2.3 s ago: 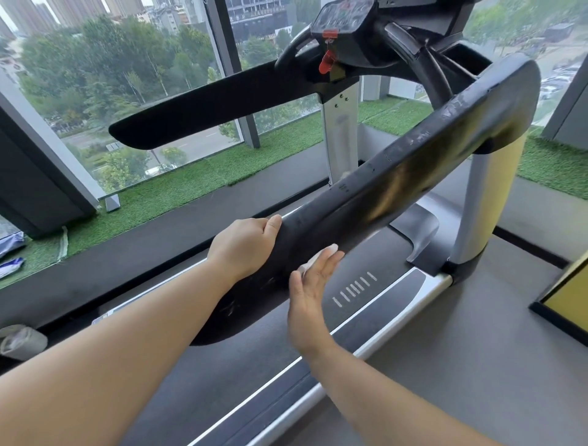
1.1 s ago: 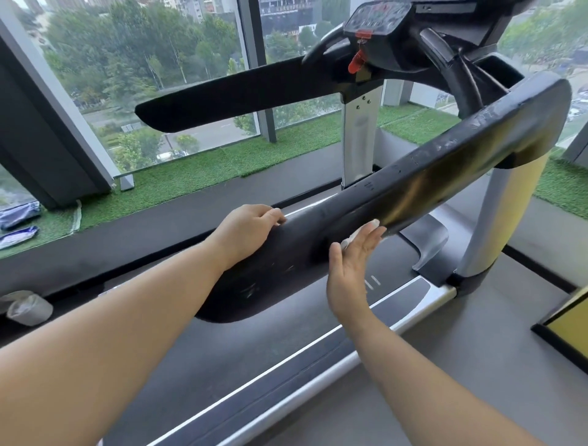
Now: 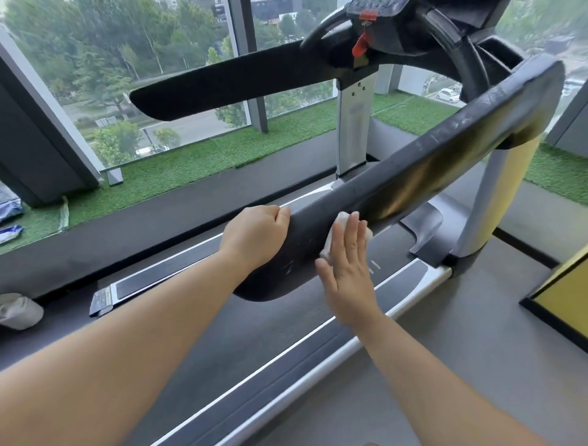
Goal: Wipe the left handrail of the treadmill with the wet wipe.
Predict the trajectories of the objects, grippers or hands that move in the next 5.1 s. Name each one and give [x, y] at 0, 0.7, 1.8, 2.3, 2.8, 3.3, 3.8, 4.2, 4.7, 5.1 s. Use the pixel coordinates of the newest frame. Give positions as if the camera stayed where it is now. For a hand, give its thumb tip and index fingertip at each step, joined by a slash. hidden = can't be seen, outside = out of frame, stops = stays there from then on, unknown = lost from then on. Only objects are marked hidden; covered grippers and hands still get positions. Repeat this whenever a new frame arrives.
white wet wipe: [340, 234] [328, 240] [333, 234] [340, 231] [319, 246] [320, 258] [270, 283] [280, 273] [259, 281] [290, 268]
left hand: [283, 201]/[283, 228] [280, 205]/[278, 233] [278, 204]/[271, 232] [281, 208]/[282, 233] [241, 225]/[241, 261] [239, 231]/[227, 262] [239, 231]/[230, 262] [238, 229]/[231, 265] [239, 229]/[255, 254] [239, 230]/[256, 252]
right hand: [321, 251]/[346, 213] [296, 262]/[327, 220] [314, 251]/[337, 215] [316, 243]/[349, 213] [290, 251]/[327, 229] [301, 261]/[333, 243] [240, 308]/[279, 266] [248, 293]/[287, 252] [230, 316]/[256, 269] [266, 279]/[308, 254]

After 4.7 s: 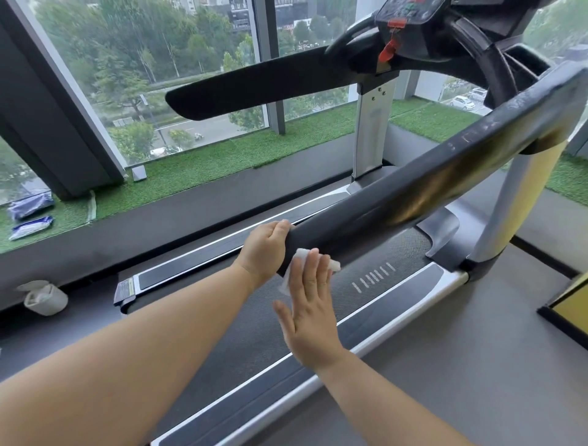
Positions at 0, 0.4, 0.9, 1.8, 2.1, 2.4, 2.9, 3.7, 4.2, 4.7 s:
white wet wipe: [304, 264] [332, 253] [317, 274] [301, 228] [295, 236] [305, 227] [353, 239] [318, 261] [326, 287] [306, 329]
left hand: [283, 217]/[299, 240] [283, 218]/[297, 240] [278, 220]/[294, 244] [250, 214]/[284, 233] [252, 220]/[282, 236] [258, 221]/[284, 234] [257, 223]/[284, 234] [252, 223]/[282, 235] [246, 230]/[280, 235] [249, 246]/[272, 242]
right hand: [277, 294]/[302, 253] [311, 262]/[347, 242] [331, 246]/[313, 242] [298, 208]/[284, 212] [294, 241]/[285, 227] [310, 232]/[308, 224] [358, 244]/[354, 234] [320, 266]/[317, 261] [333, 291]/[324, 293] [303, 321]/[305, 328]

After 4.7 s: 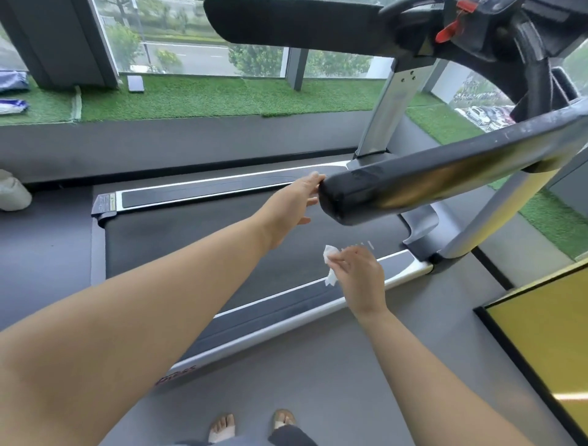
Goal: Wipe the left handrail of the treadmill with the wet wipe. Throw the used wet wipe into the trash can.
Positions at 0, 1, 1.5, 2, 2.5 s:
white wet wipe: [331, 264] outside outside outside outside
left hand: [313, 173]/[329, 178] outside outside outside outside
right hand: [329, 257]/[330, 263] outside outside outside outside

